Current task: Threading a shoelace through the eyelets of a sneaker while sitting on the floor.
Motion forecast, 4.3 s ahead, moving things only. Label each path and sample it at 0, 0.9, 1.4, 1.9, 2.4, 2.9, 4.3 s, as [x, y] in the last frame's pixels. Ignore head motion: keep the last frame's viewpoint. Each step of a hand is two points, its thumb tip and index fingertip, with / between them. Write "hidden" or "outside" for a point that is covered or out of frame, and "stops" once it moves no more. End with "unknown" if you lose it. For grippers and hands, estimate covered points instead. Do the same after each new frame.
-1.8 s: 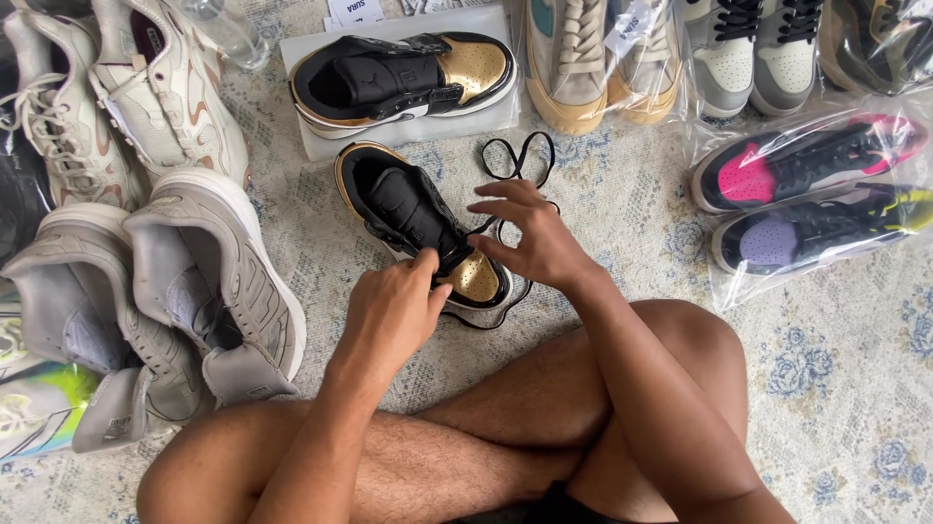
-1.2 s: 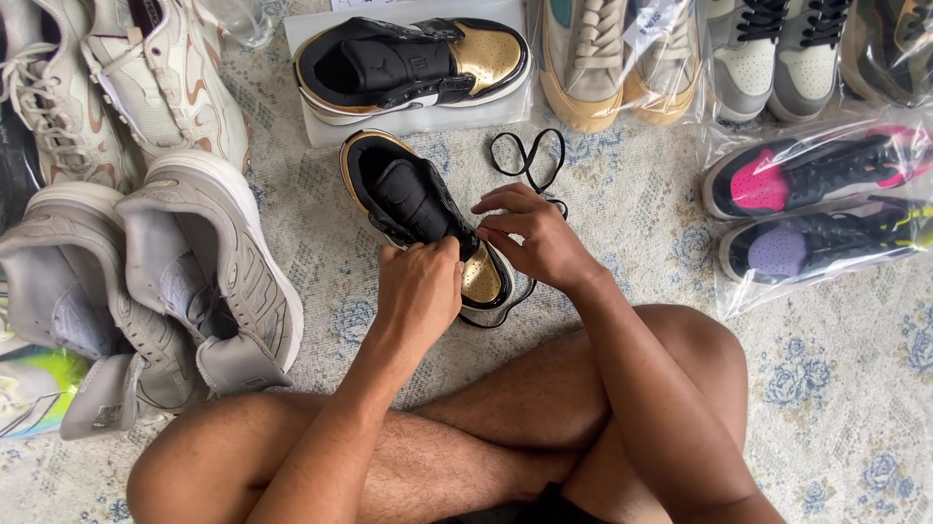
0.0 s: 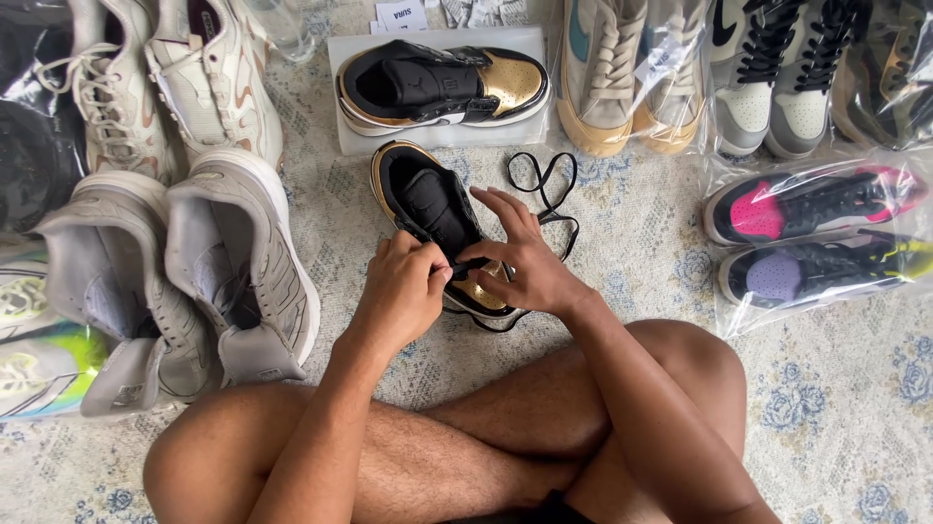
black and gold sneaker: [443, 226] [447, 240] [444, 250] [446, 234] [430, 236] stops
black shoelace: [464, 268] [451, 270] [441, 281] [429, 259] [408, 256] [416, 247] [460, 271]
left hand: [442, 280]/[439, 278] [406, 271]/[418, 288] [392, 260]/[389, 281] [343, 210]/[338, 247] [233, 184]/[256, 224] [233, 172]/[254, 210] [458, 268]/[454, 284]
right hand: [477, 278]/[463, 263] [484, 282]/[476, 264] [469, 298]/[470, 295] [489, 303]/[487, 281] [492, 310]/[491, 283] [513, 295]/[516, 279] [467, 275]/[450, 264]

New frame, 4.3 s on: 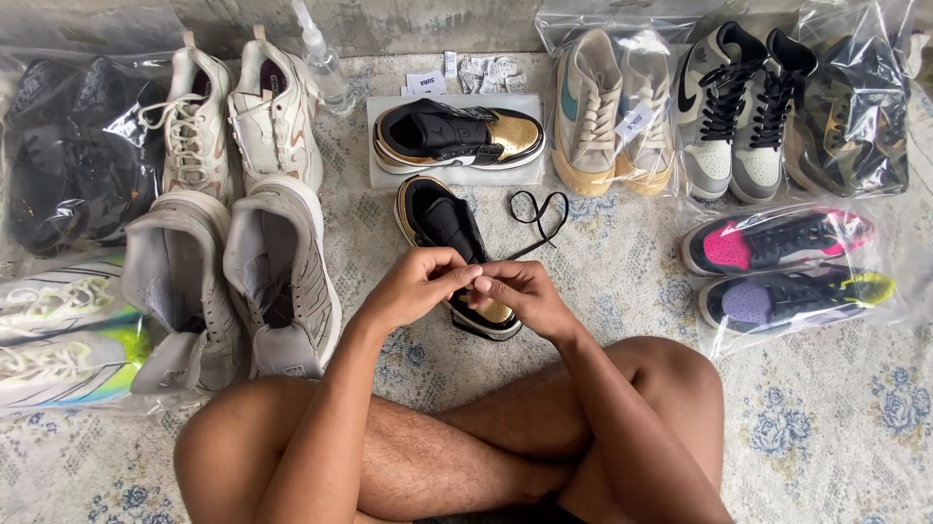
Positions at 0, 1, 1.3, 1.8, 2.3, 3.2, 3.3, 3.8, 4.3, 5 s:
black shoelace: [478, 277] [483, 289] [469, 286] [478, 272] [471, 285] [456, 296] [456, 295] [449, 293] [451, 292] [453, 282]
left hand: [477, 269]/[473, 286] [449, 283]/[448, 281] [461, 283]/[462, 278] [465, 287]/[472, 271] [446, 269]/[455, 259] [439, 282]/[429, 274] [440, 281]/[426, 274] [435, 282]/[425, 276] [439, 282]/[430, 277] [452, 292]/[438, 274]
right hand: [483, 282]/[469, 274] [506, 278]/[492, 259] [475, 301]/[472, 301] [478, 288]/[474, 290] [484, 315]/[483, 321] [480, 306]/[474, 300] [478, 296]/[472, 290] [460, 288]/[458, 274] stops

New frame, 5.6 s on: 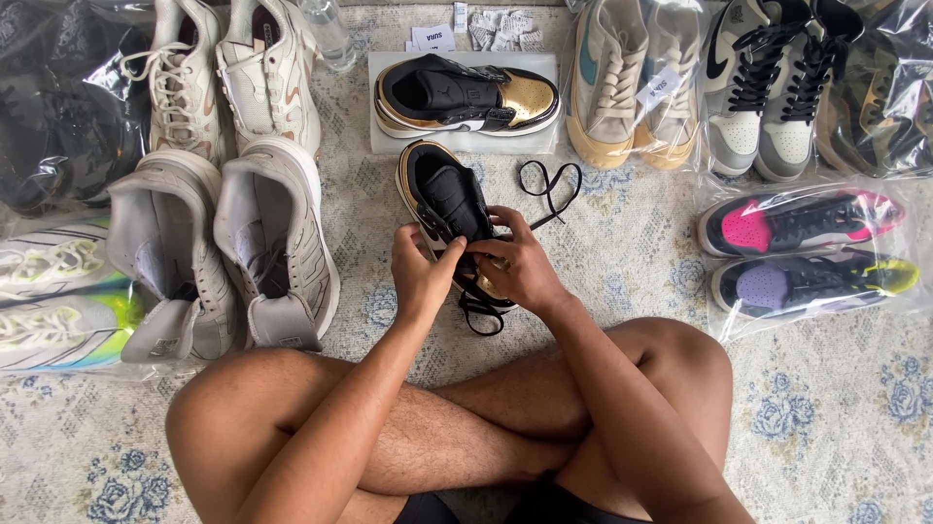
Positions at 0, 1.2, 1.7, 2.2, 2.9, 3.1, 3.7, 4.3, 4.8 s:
black and gold sneaker: [456, 221] [459, 231] [460, 231] [459, 229] [458, 230] [460, 231] [472, 229] stops
black shoelace: [469, 277] [454, 277] [454, 277] [454, 277] [461, 274] [464, 274] [485, 264] [499, 268] [503, 264]
left hand: [465, 238]/[419, 226] [437, 254]/[429, 238] [439, 255]/[434, 238] [440, 258]/[436, 242] [442, 256]/[437, 238] [442, 254]/[437, 236] [461, 249]/[442, 227] [476, 270]/[459, 274] [465, 287]/[453, 287]
right hand: [479, 259]/[470, 250] [470, 266]/[459, 262] [469, 270]/[461, 263] [468, 266]/[465, 265] [478, 259]/[475, 260] [482, 254]/[482, 257] [502, 235]/[505, 224] [513, 288]/[518, 275] [518, 295]/[522, 296]

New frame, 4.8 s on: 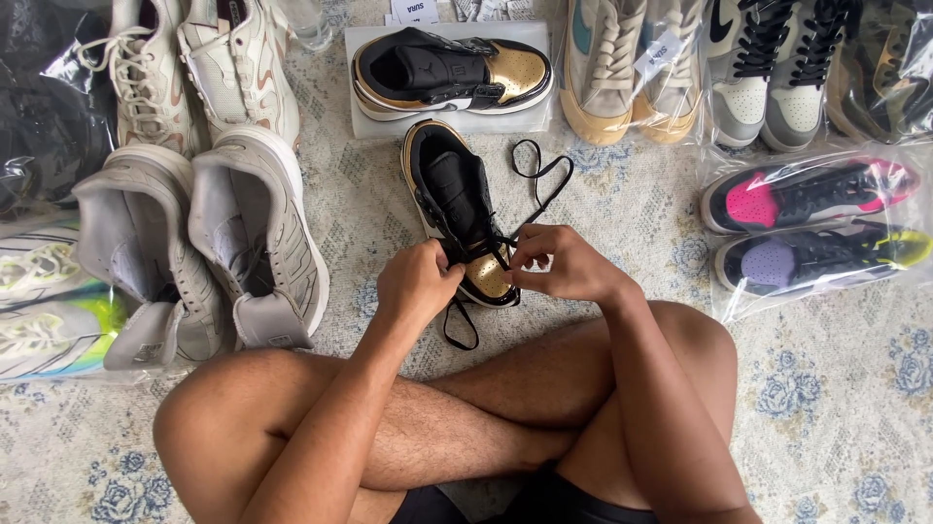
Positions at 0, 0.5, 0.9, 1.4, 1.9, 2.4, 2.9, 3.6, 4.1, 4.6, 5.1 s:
black shoelace: [493, 246] [496, 249] [487, 246] [482, 252] [487, 265] [474, 261] [462, 258] [463, 264] [466, 264] [465, 271] [470, 258]
left hand: [454, 270]/[441, 271] [499, 278]/[491, 275] [472, 254]/[473, 255] [449, 262]/[454, 270] [447, 265]/[451, 282] [412, 247]/[414, 267] [361, 217]/[345, 243] [375, 244]/[359, 266] [390, 259]/[378, 278] [383, 266]/[358, 279] [383, 270]/[355, 283]
right hand: [508, 280]/[512, 280] [519, 271]/[509, 256] [505, 262]/[491, 243] [498, 269]/[486, 250] [509, 244]/[512, 274] [515, 239]/[535, 287] [525, 246]/[550, 292] [529, 248]/[540, 286] [523, 257]/[544, 281] [522, 268]/[519, 270] [494, 261]/[498, 272]

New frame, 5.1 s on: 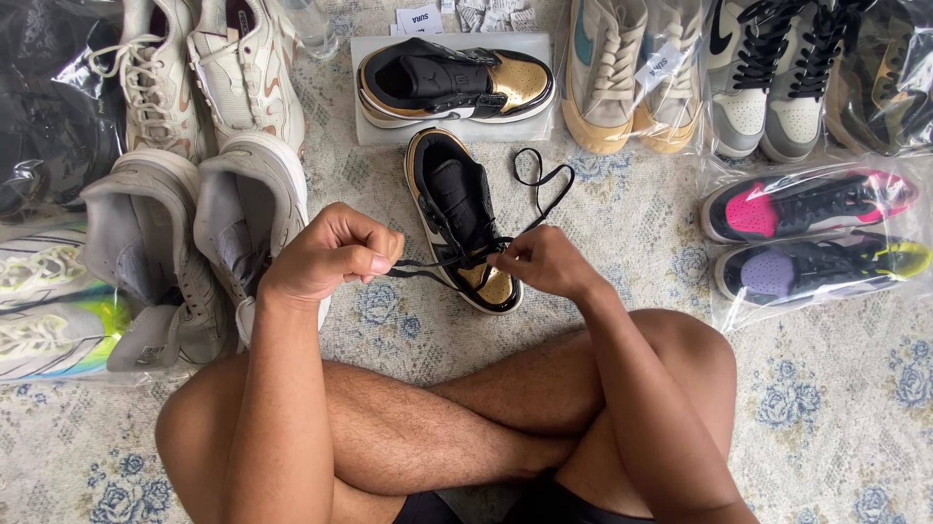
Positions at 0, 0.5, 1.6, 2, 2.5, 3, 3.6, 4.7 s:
black shoelace: [474, 259] [473, 259] [497, 245] [495, 245] [491, 248] [483, 253] [482, 252] [467, 264]
left hand: [390, 268]/[363, 281] [396, 266]/[377, 278] [476, 263]/[472, 264] [469, 260]/[467, 268] [467, 257]/[462, 263] [468, 258]/[466, 262] [463, 262]/[460, 271] [440, 268]/[439, 273]
right hand: [498, 263]/[501, 274] [491, 260]/[491, 263] [503, 276]/[510, 247] [503, 273]/[511, 247] [503, 268]/[509, 250] [497, 259]/[496, 254] [498, 254]/[496, 251] [485, 268]/[475, 266]

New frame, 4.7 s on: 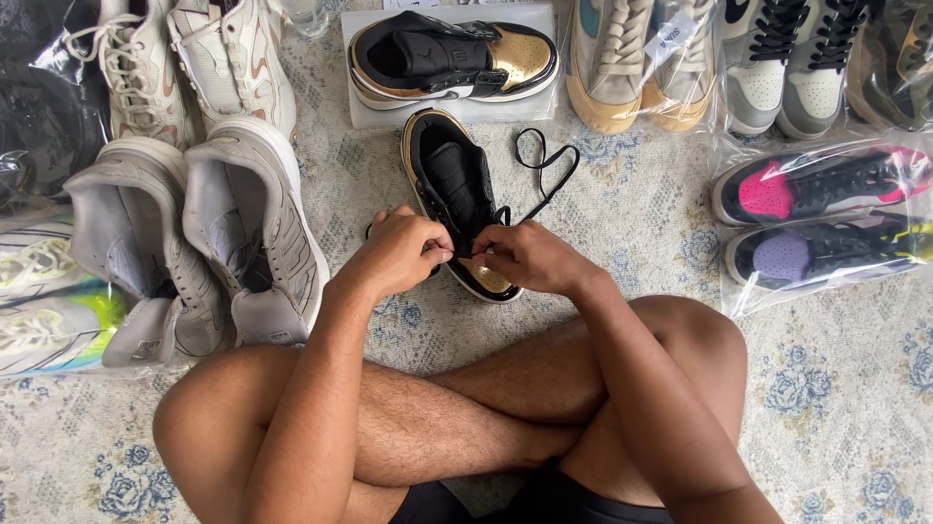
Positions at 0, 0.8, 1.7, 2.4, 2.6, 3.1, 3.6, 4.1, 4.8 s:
black shoelace: [465, 255] [486, 263] [477, 285] [469, 268] [464, 270] [474, 289] [479, 287] [516, 277] [484, 248]
left hand: [437, 258]/[437, 263] [442, 268]/[441, 271] [406, 257]/[409, 262] [447, 266]/[449, 266] [443, 269]/[443, 273] [454, 281]/[456, 283] [426, 268]/[425, 272] [441, 257]/[442, 257] [444, 244]/[435, 258]
right hand: [484, 260]/[474, 257] [525, 273]/[507, 267] [496, 300]/[483, 298] [483, 284]/[469, 255] [473, 286]/[469, 285] [493, 298]/[481, 279] [514, 300]/[507, 307] [542, 343]/[541, 343] [483, 227]/[479, 207]

